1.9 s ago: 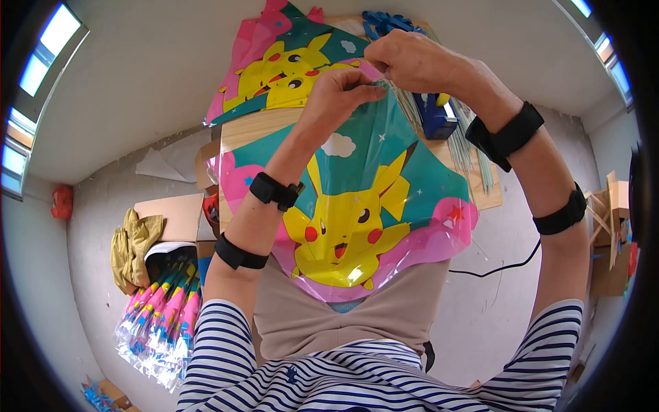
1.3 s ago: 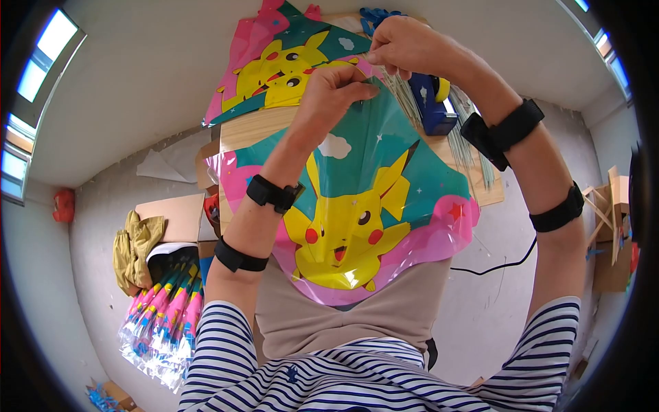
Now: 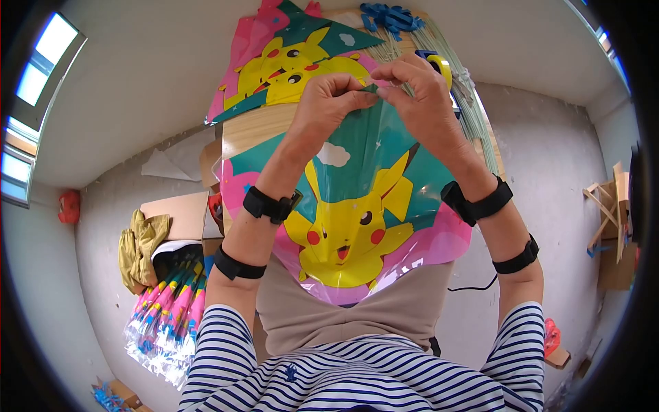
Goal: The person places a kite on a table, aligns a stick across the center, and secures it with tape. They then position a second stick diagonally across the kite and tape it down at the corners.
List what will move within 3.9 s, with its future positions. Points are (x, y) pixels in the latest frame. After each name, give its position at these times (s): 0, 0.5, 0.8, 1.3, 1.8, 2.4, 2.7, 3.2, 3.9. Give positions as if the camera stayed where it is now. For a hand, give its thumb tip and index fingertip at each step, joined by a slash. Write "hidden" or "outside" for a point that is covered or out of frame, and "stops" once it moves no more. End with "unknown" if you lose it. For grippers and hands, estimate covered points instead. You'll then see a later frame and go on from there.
Pikachu kite sheet: (348, 203) (348, 203) (347, 205) (347, 205) (346, 206) (351, 204) (350, 203) (349, 205) (277, 170)
left hand: (375, 97)/(368, 101) (374, 93)/(368, 94) (369, 93)/(366, 94) (363, 101)/(364, 101) (359, 88)/(357, 96) (366, 95)/(362, 99) (355, 92)/(352, 95) (377, 165)/(352, 107) (113, 197)/(95, 128)
right hand: (385, 88)/(383, 80) (381, 89)/(385, 89) (378, 90)/(384, 90) (377, 92)/(382, 92) (374, 88)/(375, 89) (372, 91)/(373, 91) (374, 104)/(371, 92) (441, 182)/(442, 187) (433, 158)/(418, 154)

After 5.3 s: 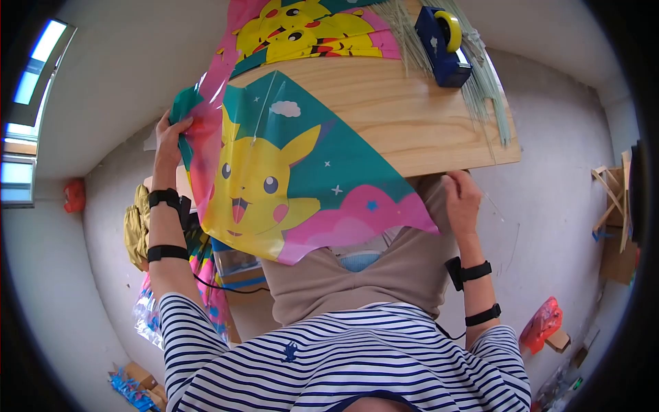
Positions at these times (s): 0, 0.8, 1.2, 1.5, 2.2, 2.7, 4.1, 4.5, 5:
Pikachu kite sheet: (263, 170) (274, 157) (283, 153) (284, 158) (301, 105) (302, 112) (307, 116) (304, 124) (298, 113)
left hand: (190, 118)/(187, 107) (187, 110)/(181, 97) (200, 105)/(200, 98) (210, 151)/(208, 140) (217, 88)/(222, 88) (223, 151)/(233, 152) (264, 200)/(253, 182) (302, 197)/(300, 161) (313, 191)/(321, 151)
right hand: (446, 178)/(449, 177) (436, 190)/(439, 188) (443, 191)/(447, 189) (443, 189)/(447, 185) (448, 147)/(451, 149) (437, 134)/(441, 121) (286, 185)/(285, 149) (359, 110)/(369, 102) (416, 69)/(417, 71)

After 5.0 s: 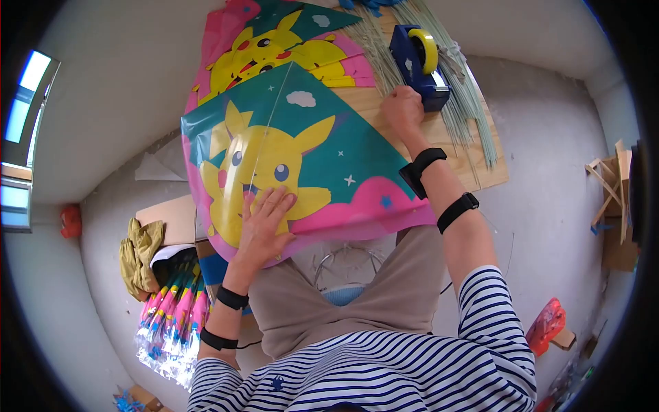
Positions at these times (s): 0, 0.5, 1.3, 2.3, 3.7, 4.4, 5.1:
Pikachu kite sheet: (273, 152) (264, 153) (281, 155) (287, 152) stops
thin pale kite stick: hidden (364, 138) (367, 150) (361, 132) (385, 138) (398, 146) (411, 150)
left hand: (289, 235)/(293, 198) (308, 217)/(305, 192) (375, 158)/(377, 152) (372, 134)/(372, 132) (394, 144)/(394, 139) (410, 150)/(411, 146) (418, 153)/(419, 149)
right hand: (391, 97)/(392, 98) (411, 173)/(411, 173) (448, 201)/(456, 196) (442, 214)/(450, 190) (451, 211)/(463, 191) (441, 214)/(453, 192) (445, 213)/(454, 192)

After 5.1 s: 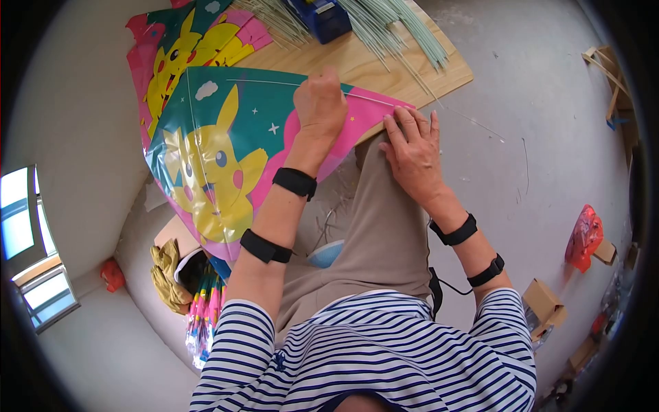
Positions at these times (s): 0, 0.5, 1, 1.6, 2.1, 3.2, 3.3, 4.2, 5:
thin pale kite stick: (321, 89) (319, 90) (314, 86) stops
left hand: (333, 87)/(331, 83) (330, 88)/(329, 85) (328, 88)/(325, 84) (296, 83)/(292, 84) (293, 91)/(291, 92) (289, 84)/(286, 83) (284, 85)/(283, 84) (291, 83)/(287, 86) (290, 84)/(288, 85)
right hand: (389, 144)/(389, 116) (388, 146)/(393, 116) (370, 145)/(374, 108) stops

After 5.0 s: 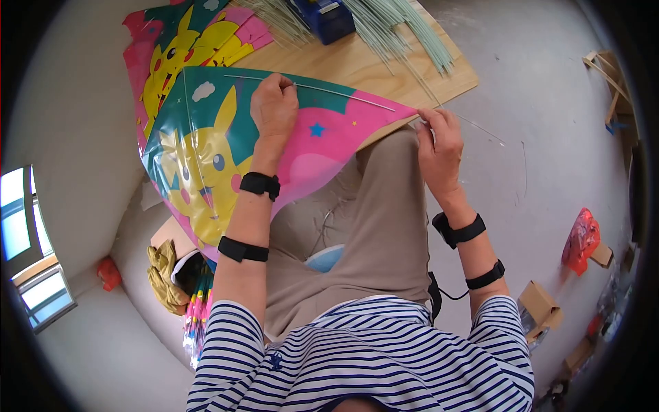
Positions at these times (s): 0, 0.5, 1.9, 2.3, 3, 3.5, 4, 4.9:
left hand: (291, 86)/(288, 87) (291, 86)/(288, 88) (292, 85)/(288, 88) (295, 87)/(289, 90) (291, 112)/(283, 112) (276, 180)/(269, 177) (257, 181)/(251, 178) (201, 165)/(206, 159)
right hand: (420, 127)/(422, 113) (397, 112)/(404, 112) (396, 114)/(402, 112) (397, 112)/(403, 111) (367, 70)/(371, 67) (293, 42)/(292, 43) (294, 36)/(295, 38) (355, 211)/(358, 212)

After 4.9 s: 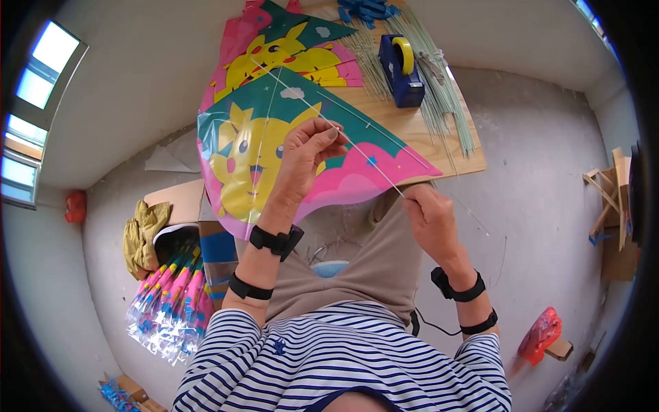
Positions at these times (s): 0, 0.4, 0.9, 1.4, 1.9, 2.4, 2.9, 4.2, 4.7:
thin pale kite stick: (329, 124) (313, 153) (293, 179) (361, 172) (440, 185) (440, 183) (440, 184) (375, 98) (370, 77)
small piece of clear tape: hidden hidden (415, 88) (432, 121) (463, 272) (461, 285) (458, 284) (457, 276) (455, 270)
left hand: (333, 131)/(336, 130) (307, 147)/(308, 152) (294, 181)/(295, 186) (357, 170)/(359, 173) (436, 177)/(436, 180) (434, 172)/(436, 175) (434, 170)/(435, 172) (372, 89)/(371, 92) (371, 72)/(371, 75)
right hand: (410, 201)/(414, 201) (418, 151)/(414, 153) (415, 78)/(416, 81) (445, 111)/(444, 114) (474, 266)/(471, 270) (469, 269)/(469, 270) (466, 272)/(467, 269) (462, 263)/(463, 260) (461, 259)/(462, 258)

